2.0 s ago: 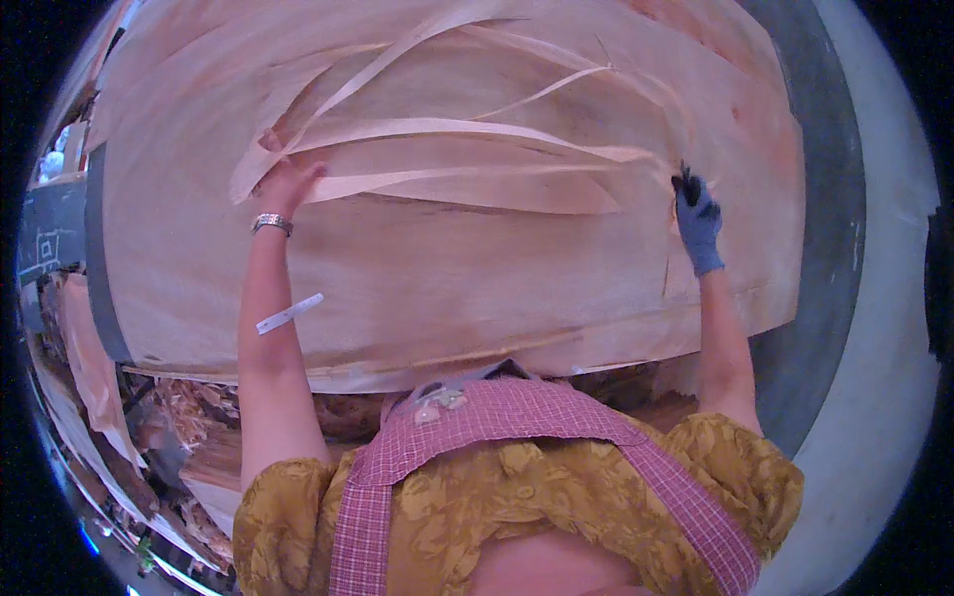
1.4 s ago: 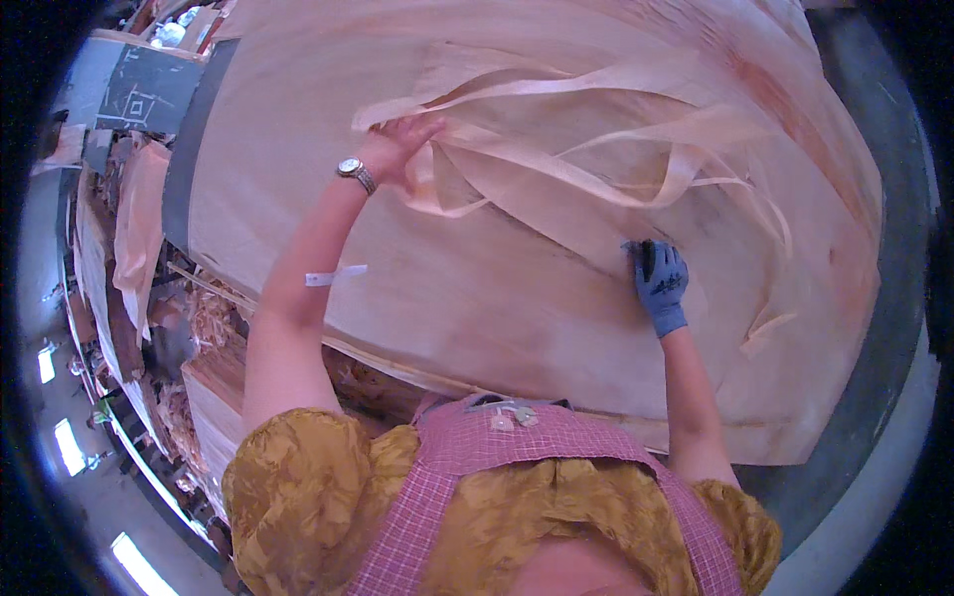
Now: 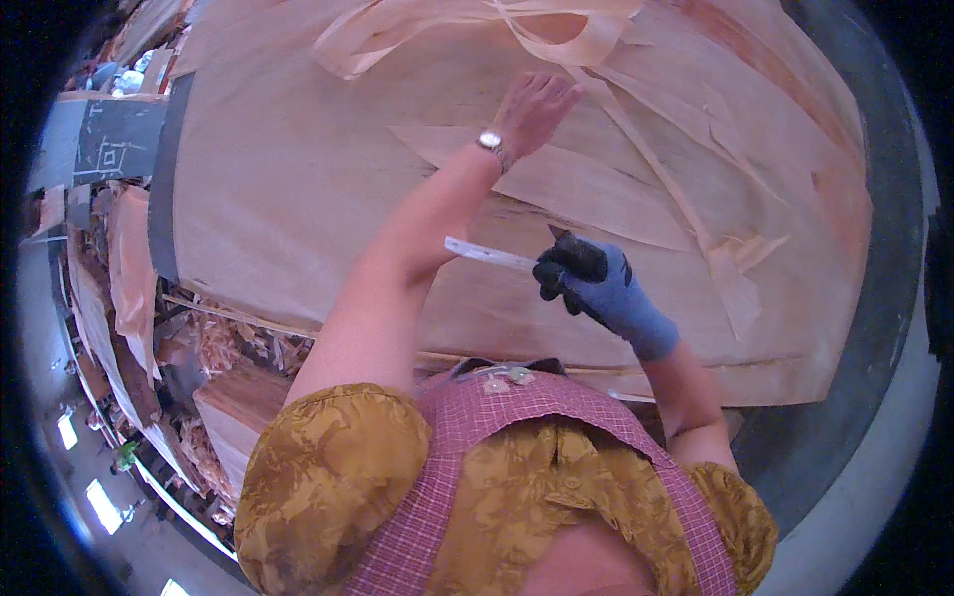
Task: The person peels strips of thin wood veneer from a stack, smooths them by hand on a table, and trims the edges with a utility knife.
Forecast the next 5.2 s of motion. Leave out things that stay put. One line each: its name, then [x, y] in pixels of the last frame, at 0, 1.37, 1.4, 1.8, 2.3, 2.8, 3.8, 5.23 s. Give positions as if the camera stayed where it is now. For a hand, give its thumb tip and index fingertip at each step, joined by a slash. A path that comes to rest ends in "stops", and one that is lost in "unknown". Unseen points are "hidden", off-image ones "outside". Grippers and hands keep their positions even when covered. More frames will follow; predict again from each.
utility knife: [566, 243] [627, 225] [629, 224] [621, 233] [664, 238] [666, 258] [688, 289] [560, 147]
leaf-shaped veneer patch: [559, 182] [496, 164] [496, 164] [495, 167] [513, 175] [513, 175] [513, 175] [492, 151]
white tape strip: [490, 255] [590, 182] [591, 182] [598, 188] [641, 193] [654, 192] [675, 240] hidden
left hand: [556, 105]/[578, 90] [563, 180]/[581, 160] [562, 180]/[581, 160] [568, 181]/[584, 158] [602, 197]/[591, 188] [636, 192]/[636, 204] [647, 216]/[658, 185] [475, 203]/[467, 189]
right hand: [545, 271]/[537, 268] [612, 223]/[595, 225] [612, 224]/[595, 226] [611, 251]/[615, 243] [659, 249]/[664, 244] [650, 269]/[663, 251] [663, 287]/[655, 285] [541, 176]/[550, 158]

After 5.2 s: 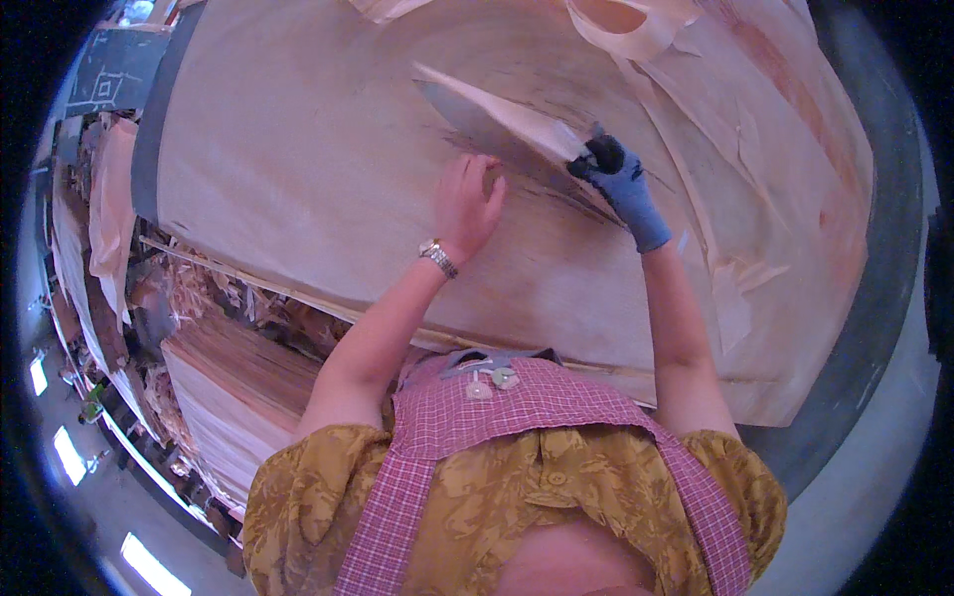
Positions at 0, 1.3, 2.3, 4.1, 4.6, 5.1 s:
utility knife: [599, 139] [663, 146] [516, 83] hidden [322, 347] [278, 368]
bunch of long veneer strips: [619, 30] [619, 30] [619, 30] [640, 471] [285, 339] [271, 344]
leaf-shaped veneer patch: [522, 127] [540, 143] [502, 130] [577, 146] stops
white tape strip: hidden [623, 135] [477, 98] [514, 150] stops
narrow veneer offcut: hidden [237, 111] [188, 211] [192, 188] [213, 179] hidden
left hand: [501, 180]/[494, 164] [155, 170]/[154, 166] [457, 102]/[461, 84] [235, 180]/[202, 157] [236, 182]/[238, 168] [204, 226]/[215, 206]
right hand: [574, 165]/[585, 147] [639, 155]/[632, 155] [509, 101]/[511, 114] [473, 444]/[483, 447] [308, 339]/[328, 342] [269, 360]/[290, 370]

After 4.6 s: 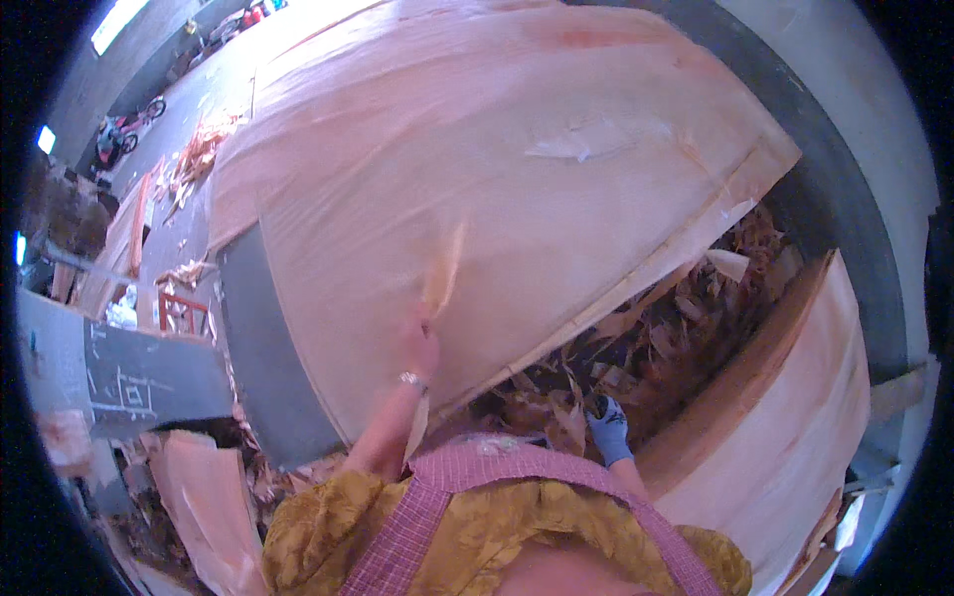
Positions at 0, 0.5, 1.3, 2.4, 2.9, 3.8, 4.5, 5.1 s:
utility knife: [598, 404] [585, 460] [442, 415] [300, 479] [322, 492] [349, 461] [346, 440] [402, 526]
large patched veneer sheet: [499, 223] [499, 223] [499, 223] [499, 223] [484, 253] [530, 231] [564, 279] [570, 301]
long bamboo stick: [596, 305] [596, 305] [576, 315] [481, 363] [487, 351] [447, 384] hidden hidden
left hand: [429, 327]/[423, 313] [433, 371]/[432, 345] [338, 294]/[336, 284] [292, 230]/[276, 217] [290, 225]/[273, 208] [424, 355]/[430, 350] [464, 490]/[468, 483] [360, 539]/[372, 531]
right hand: [582, 411]/[596, 398] [572, 463]/[595, 449] [433, 421]/[452, 417] [306, 484]/[314, 478] [325, 493]/[329, 487] [343, 458]/[358, 457] [342, 436]/[370, 443] [393, 517]/[388, 513]

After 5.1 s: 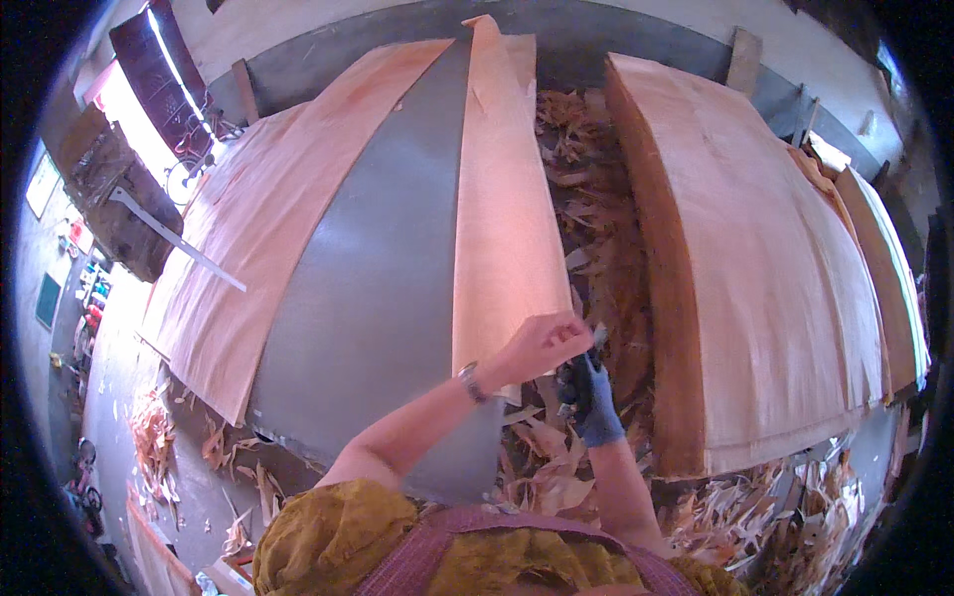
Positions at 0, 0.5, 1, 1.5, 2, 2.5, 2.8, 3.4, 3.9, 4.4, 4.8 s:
utility knife: [595, 346] [811, 419] [886, 389] [898, 377] [878, 389] [855, 396] [848, 396] [847, 407] [848, 403] stops
leaf-shaped veneer patch: hidden [770, 150] [863, 198] [880, 221] [874, 236] [850, 233] hidden hidden hidden hidden hidden
large patched veneer sheet: [507, 216] [687, 260] [786, 271] [800, 269] [807, 282] [789, 285] [762, 332] [781, 332] [777, 320] [778, 313] [781, 295]
left hand: [588, 346]/[585, 344] [567, 417]/[585, 433] [710, 391]/[712, 401] [740, 399]/[737, 399] [749, 419]/[742, 412] [722, 414]/[717, 409] [722, 423]/[716, 422] [754, 411]/[746, 419] [783, 398]/[780, 407] [813, 388]/[809, 397] [843, 370]/[843, 379]
right hand: [583, 348]/[578, 357] [802, 421]/[802, 420] [881, 394]/[881, 402] [892, 381]/[890, 382] [875, 392]/[872, 389] [853, 396]/[852, 391] [848, 399]/[848, 392] [846, 406]/[847, 398] [847, 404]/[847, 396] [846, 407]/[848, 396] [852, 400]/[853, 392]

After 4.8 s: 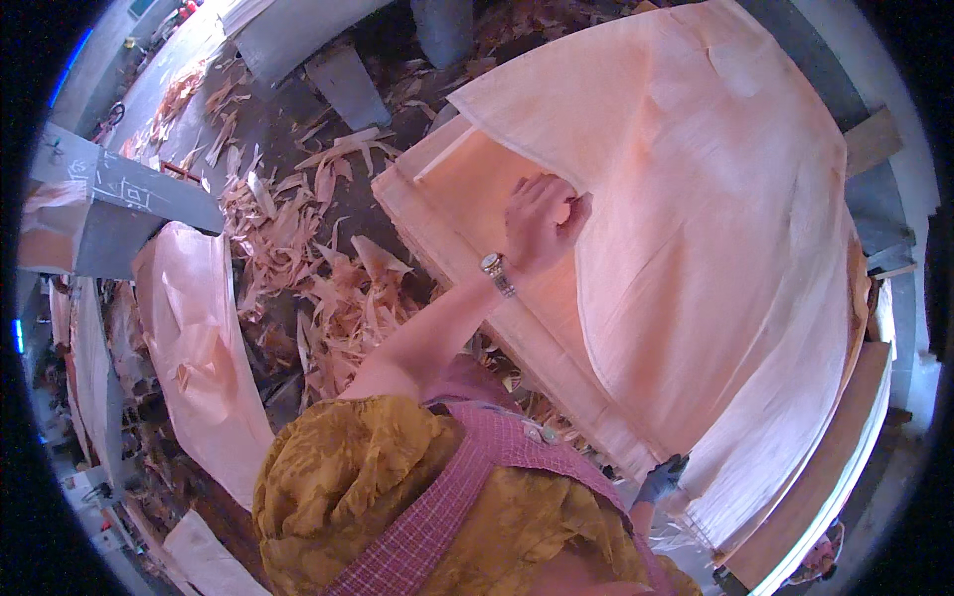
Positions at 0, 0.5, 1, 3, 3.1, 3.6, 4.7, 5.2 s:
utility knife: [680, 462] [676, 462] [665, 461] [634, 550] [635, 555] [607, 451] [491, 162] [322, 66]
large patched veneer sheet: [686, 216] [662, 215] [640, 234] [693, 195] stops
long bamboo stick: hidden hidden hidden hidden hidden [701, 318] [567, 37] outside
left hand: [581, 195]/[566, 202] [472, 190]/[473, 196] [457, 210]/[456, 217] [531, 299]/[538, 271] [532, 300]/[538, 272] [540, 292]/[547, 267] [246, 156]/[251, 148] [211, 114]/[215, 111]
right hand: [675, 459]/[688, 456] [672, 459]/[685, 455] [663, 453]/[674, 451] [623, 550]/[624, 551] [628, 556]/[629, 556] [607, 444]/[601, 445] [483, 151]/[477, 166] [324, 56]/[327, 66]

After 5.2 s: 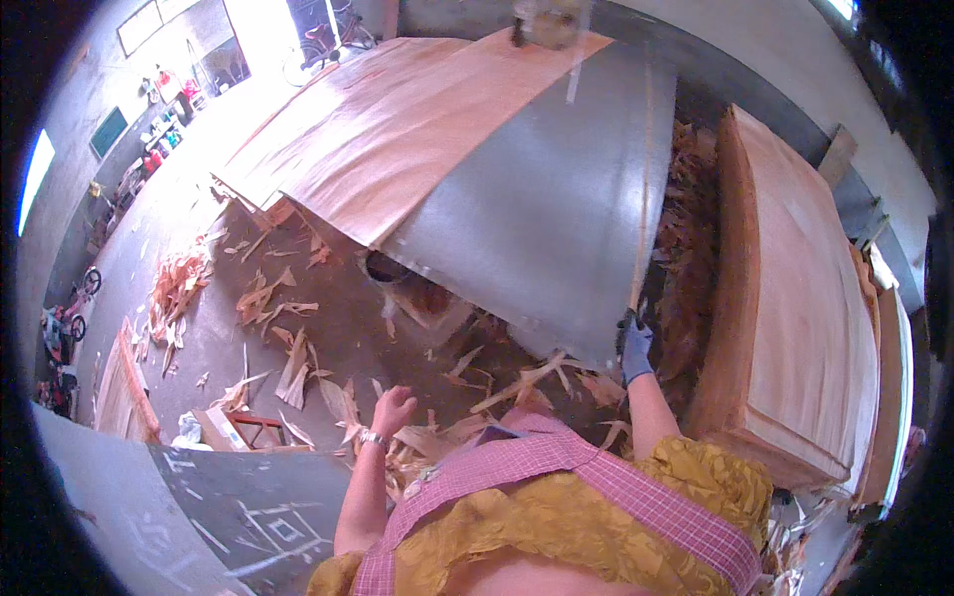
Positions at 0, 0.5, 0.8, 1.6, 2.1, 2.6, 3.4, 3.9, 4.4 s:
utility knife: [626, 323] [395, 230] [384, 219] [387, 218] [363, 204] [290, 140] [289, 171] [299, 99] [439, 213]
long bamboo stick: [645, 194] [395, 150] [368, 140] [344, 119] [345, 124] [285, 199] [275, 191] [281, 131] [410, 257]
large red-streaked veneer sheet: [432, 127] [432, 127] [432, 127] [432, 127] [442, 173] [421, 155] [390, 149] [413, 132] [433, 165]
left hand: [415, 400]/[408, 392] [351, 260]/[350, 273] [305, 241]/[297, 256] [294, 191]/[288, 201] [293, 191]/[285, 202] [292, 202]/[301, 194] [280, 185]/[279, 190] [258, 178]/[272, 187] [254, 215]/[270, 217]
right hand: [633, 312]/[628, 321] [385, 235]/[415, 217] [375, 225]/[406, 210] [381, 220]/[395, 221] [358, 208]/[361, 213] [284, 141]/[291, 149] [283, 174]/[281, 182] [287, 109]/[300, 116] [426, 218]/[431, 220]

